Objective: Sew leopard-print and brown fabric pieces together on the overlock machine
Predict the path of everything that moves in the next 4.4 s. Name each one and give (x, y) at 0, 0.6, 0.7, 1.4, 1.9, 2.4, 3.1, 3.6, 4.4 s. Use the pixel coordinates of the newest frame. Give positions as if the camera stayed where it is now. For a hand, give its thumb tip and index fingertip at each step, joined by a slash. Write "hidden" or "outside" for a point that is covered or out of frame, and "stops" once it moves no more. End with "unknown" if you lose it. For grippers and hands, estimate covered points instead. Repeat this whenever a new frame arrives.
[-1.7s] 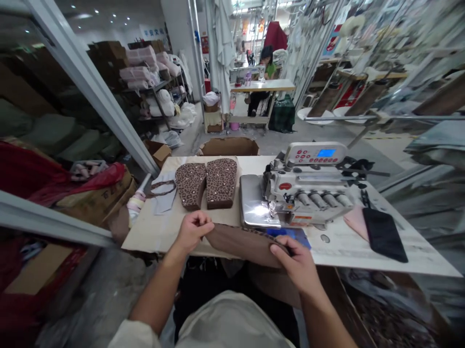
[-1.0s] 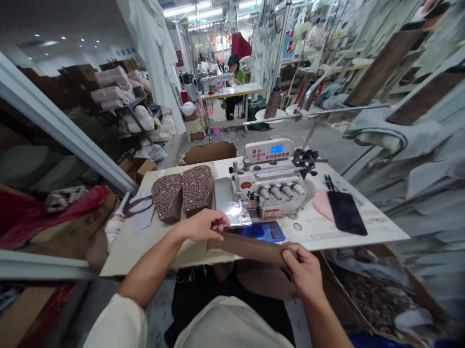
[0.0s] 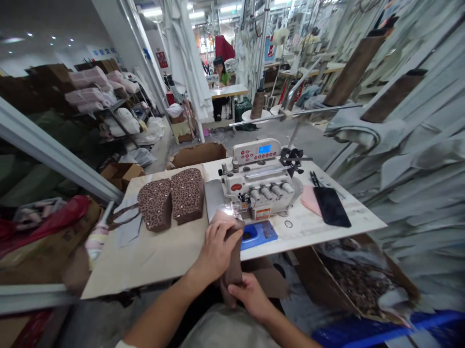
brown and leopard-print fabric pair: (233, 262) (237, 246) (236, 240) (224, 211) (215, 206) (215, 221) (260, 238) (267, 288) (244, 277)
left hand: (229, 239)/(241, 228) (229, 233)/(240, 225) (230, 234)/(240, 228) (231, 228)/(236, 226) (231, 224)/(237, 226) (209, 227)/(206, 205) (271, 286)/(272, 245) (244, 299)/(254, 296) (232, 305)/(241, 301)
right hand: (228, 287)/(229, 295) (237, 267)/(232, 265) (235, 256)/(231, 255) (231, 236)/(233, 242) (240, 232)/(239, 233) (239, 233)/(238, 236) (252, 296)/(247, 282) (287, 286)/(289, 291) (247, 273)/(250, 263)

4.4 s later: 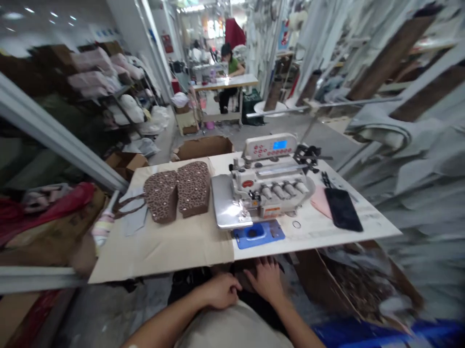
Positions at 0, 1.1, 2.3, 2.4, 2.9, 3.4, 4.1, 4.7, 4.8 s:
leopard-print fabric piece with brown back: (161, 191) (161, 286) (186, 252) (183, 254) (180, 242) (181, 235) hidden hidden hidden
leopard-print fabric piece with brown back: (193, 185) (193, 185) (193, 178) (193, 186) (179, 272) (186, 256) (180, 258) (218, 244) (226, 244)
left hand: (234, 299)/(242, 296) (145, 277)/(152, 270) (188, 194)/(193, 195) (190, 203)/(196, 205) (147, 262)/(153, 263) (152, 256)/(159, 253) (154, 258)/(152, 256) (189, 230)/(185, 230) (198, 227)/(195, 227)
right hand: (249, 269)/(252, 259) (188, 258)/(178, 256) (198, 263)/(196, 257) (201, 256)/(197, 242) (201, 265)/(193, 257) (209, 240)/(207, 229) (196, 241)/(196, 242) (242, 239)/(244, 244) (253, 240)/(254, 243)

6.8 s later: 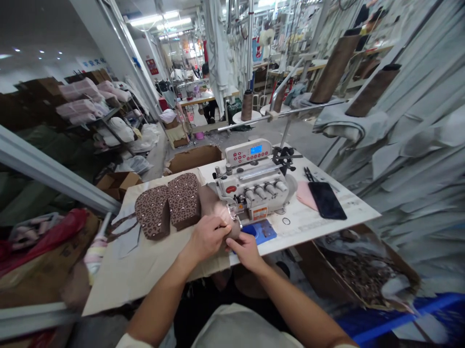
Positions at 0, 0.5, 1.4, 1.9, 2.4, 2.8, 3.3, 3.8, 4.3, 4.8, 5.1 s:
leopard-print fabric piece with brown back: (217, 209) (213, 213) (216, 235) (259, 242) (271, 286) (265, 282) (248, 280) hidden hidden hidden hidden
leopard-print fabric piece with brown back: (153, 209) (153, 209) (153, 209) (153, 209) (153, 209) (153, 209) (153, 209) (152, 210) (167, 279) (178, 264) (184, 265)
left hand: (225, 231)/(231, 231) (232, 227)/(238, 227) (207, 244)/(204, 225) (271, 287)/(268, 244) (245, 301)/(254, 296) (240, 288)/(245, 278) (216, 297)/(222, 283) (151, 223)/(154, 224) (144, 271)/(149, 263) (149, 263)/(160, 256) (182, 220)/(186, 219)
right hand: (225, 240)/(226, 245) (237, 234)/(235, 237) (239, 236)/(238, 243) (257, 289)/(252, 276) (292, 286)/(295, 291) (285, 283)/(297, 296) (253, 291)/(253, 269) (231, 291)/(221, 288) (187, 259)/(180, 263) (195, 278)/(194, 278) (199, 278)/(203, 280)

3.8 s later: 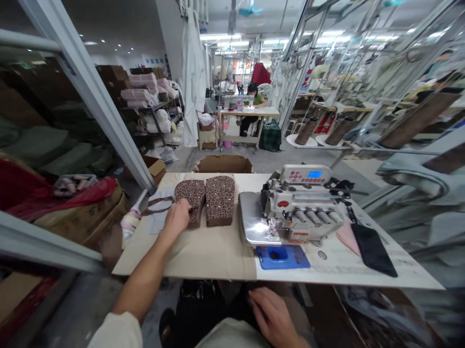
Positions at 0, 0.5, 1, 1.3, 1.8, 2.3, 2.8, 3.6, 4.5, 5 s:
leopard-print fabric piece with brown back: (190, 196) (202, 265) (205, 254) (212, 257) (208, 267) (201, 240) hidden hidden hidden hidden
leopard-print fabric piece with brown back: (220, 197) (220, 197) (220, 197) (221, 195) (224, 219) (203, 264) (203, 261) (202, 260) (258, 261) (264, 272)
left hand: (189, 208)/(190, 209) (189, 248)/(193, 243) (180, 244)/(190, 240) (219, 215)/(222, 215) (226, 235)/(229, 241) (177, 258)/(181, 259) (176, 258)/(180, 257) (175, 248)/(168, 244) (257, 228)/(252, 219) (270, 256)/(281, 243)
right hand: (257, 301)/(247, 294) (220, 252)/(214, 254) (222, 274)/(221, 274) (225, 276)/(229, 279) (231, 265)/(240, 236) (228, 255)/(226, 238) (233, 249)/(231, 242) (225, 247)/(227, 253) (273, 293)/(266, 287) (262, 298)/(256, 302)

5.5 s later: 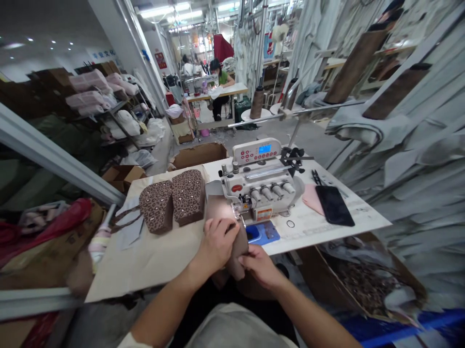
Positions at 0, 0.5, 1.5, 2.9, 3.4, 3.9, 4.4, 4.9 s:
leopard-print fabric piece with brown back: (236, 242) (221, 207) (214, 198) (273, 294) (263, 281) (240, 279) hidden hidden
leopard-print fabric piece with brown back: (155, 203) (155, 203) (155, 203) (155, 203) (155, 203) (155, 203) (154, 203) (164, 261)
left hand: (232, 235)/(241, 227) (232, 230)/(236, 228) (219, 215)/(225, 212) (251, 317)/(260, 311) (236, 289)/(245, 277) (213, 303)/(222, 287) (153, 217)/(156, 218) (142, 270)/(152, 259)
right hand: (236, 259)/(237, 261) (233, 238)/(232, 242) (237, 235)/(236, 234) (291, 290)/(288, 284) (284, 284)/(295, 300) (242, 279)/(244, 264) (234, 293)/(226, 285) (190, 253)/(180, 254)

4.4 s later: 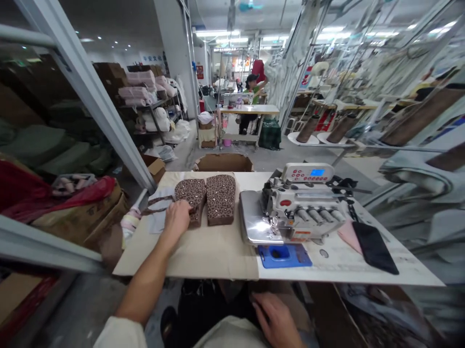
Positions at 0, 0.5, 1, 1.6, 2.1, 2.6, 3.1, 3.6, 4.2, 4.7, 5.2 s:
leopard-print fabric piece with brown back: (190, 195) (204, 252) (206, 254) (215, 255) (203, 240) (203, 240) (209, 241) (216, 243) hidden hidden hidden
leopard-print fabric piece with brown back: (221, 196) (221, 196) (221, 196) (223, 191) (205, 282) (204, 259) (204, 257) (218, 264) (265, 265) (264, 278) (272, 270)
left hand: (189, 208)/(190, 210) (186, 254)/(193, 246) (183, 238)/(192, 235) (220, 202)/(223, 204) (181, 266)/(181, 269) (176, 254)/(180, 253) (183, 249)/(177, 252) (190, 245)/(184, 238) (259, 230)/(245, 222) (270, 250)/(279, 240) (273, 250)/(280, 242)
right hand: (255, 307)/(247, 296) (225, 252)/(216, 249) (219, 281)/(223, 275) (229, 271)/(224, 253) (225, 274)/(221, 270) (230, 250)/(229, 237) (219, 236)/(222, 234) (244, 253)/(245, 258) (289, 280)/(287, 283) (259, 303)/(254, 304) (273, 297)/(268, 301)

